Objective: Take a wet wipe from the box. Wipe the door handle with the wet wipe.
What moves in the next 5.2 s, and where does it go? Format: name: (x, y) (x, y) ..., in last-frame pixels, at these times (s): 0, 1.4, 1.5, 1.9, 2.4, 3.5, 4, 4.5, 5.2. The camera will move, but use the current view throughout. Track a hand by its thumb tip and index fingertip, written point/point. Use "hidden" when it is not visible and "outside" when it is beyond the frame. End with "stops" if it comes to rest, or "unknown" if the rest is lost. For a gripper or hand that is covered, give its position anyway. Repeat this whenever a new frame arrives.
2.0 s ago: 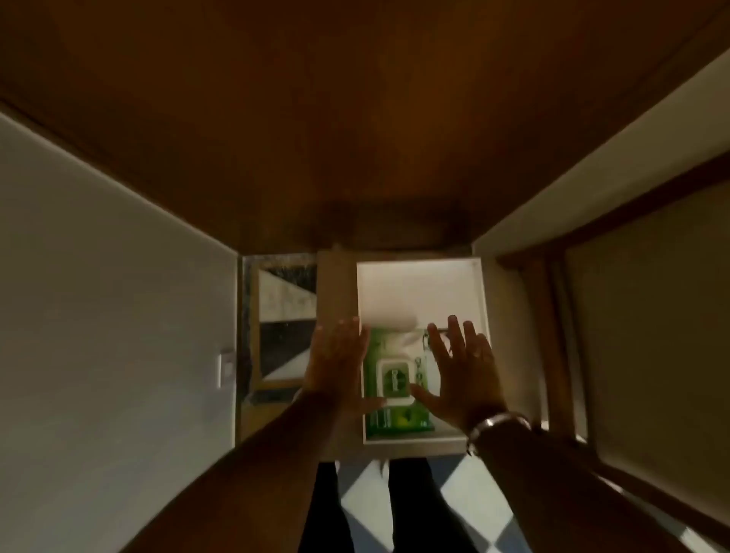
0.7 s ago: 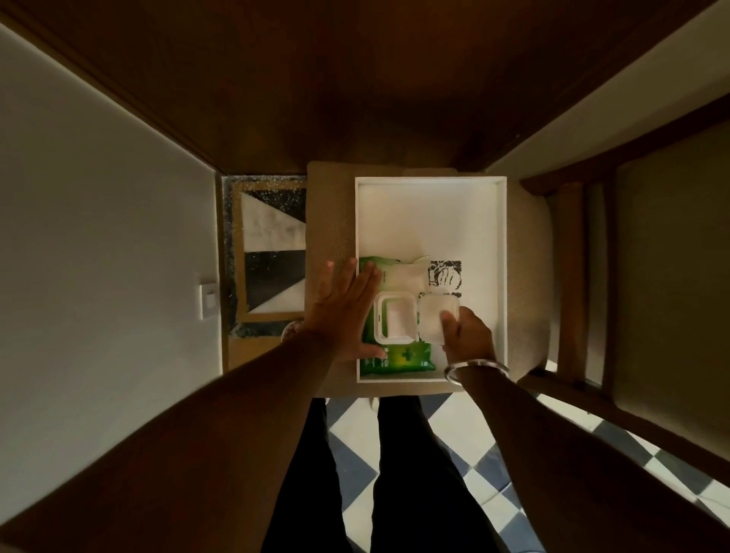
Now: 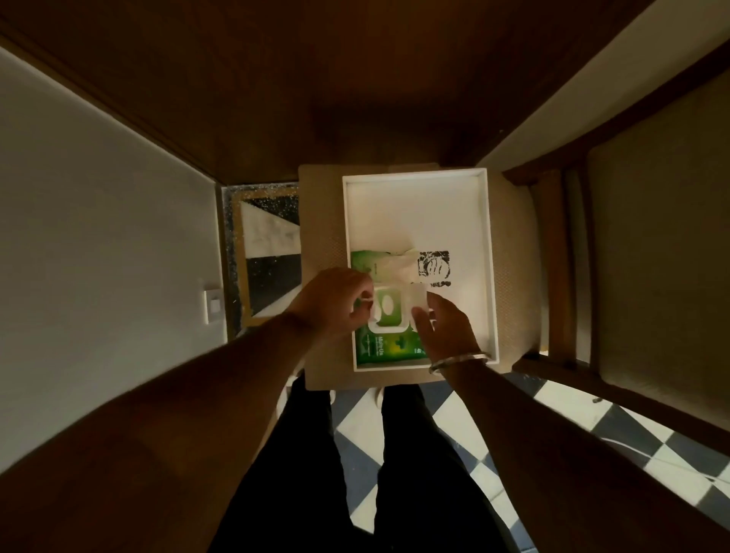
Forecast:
green wet wipe pack with flip lid: (389, 308) (399, 528) hidden hidden hidden hidden hidden hidden hidden

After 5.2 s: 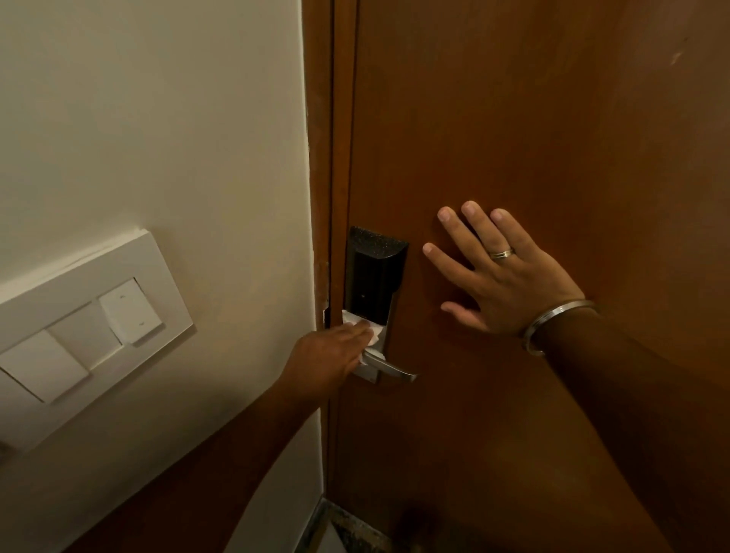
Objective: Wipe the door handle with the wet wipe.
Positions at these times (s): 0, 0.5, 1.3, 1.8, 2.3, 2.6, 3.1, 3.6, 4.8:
white wet wipe: (364, 333) (404, 363) (371, 346) (393, 361) (405, 383) (364, 339) (427, 372) (371, 354) (434, 381)
left hand: (357, 365)/(366, 333) (389, 383)/(403, 348) (355, 367)/(375, 339) (375, 374)/(396, 344) (397, 388)/(413, 368) (352, 352)/(362, 330) (409, 400)/(420, 373) (369, 371)/(381, 354) (412, 403)/(426, 376)

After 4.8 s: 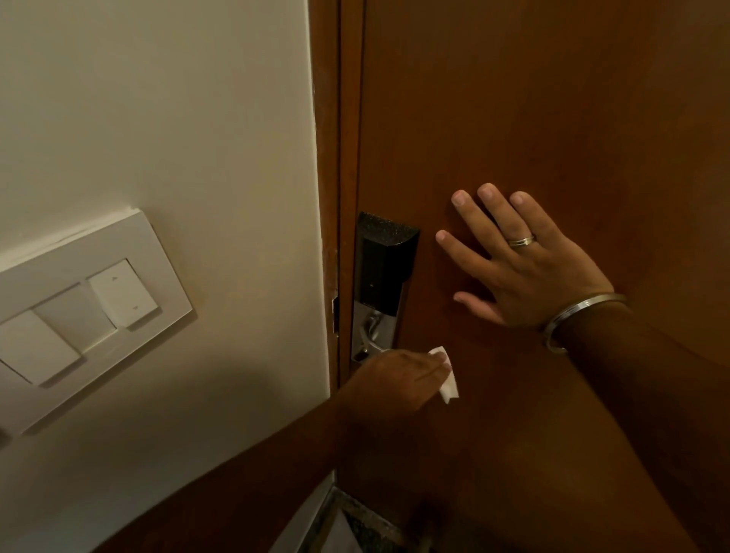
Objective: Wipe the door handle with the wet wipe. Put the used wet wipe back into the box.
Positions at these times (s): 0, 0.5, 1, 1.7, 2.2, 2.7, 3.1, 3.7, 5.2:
white wet wipe: (445, 374) (366, 339) (424, 364) (375, 338) (370, 343) (364, 340) (407, 371) (389, 357) outside
left hand: (421, 396)/(437, 368) (341, 358)/(350, 326) (403, 377)/(415, 339) (364, 344)/(370, 314) (363, 353)/(365, 330) (352, 344)/(355, 316) (382, 383)/(398, 353) (368, 373)/(381, 344) outside
right hand: (456, 283)/(444, 214) (455, 283)/(445, 214) (455, 282)/(444, 212) (454, 283)/(443, 213) (456, 283)/(446, 213) (456, 283)/(446, 212) (456, 283)/(447, 213) (456, 286)/(447, 214) outside

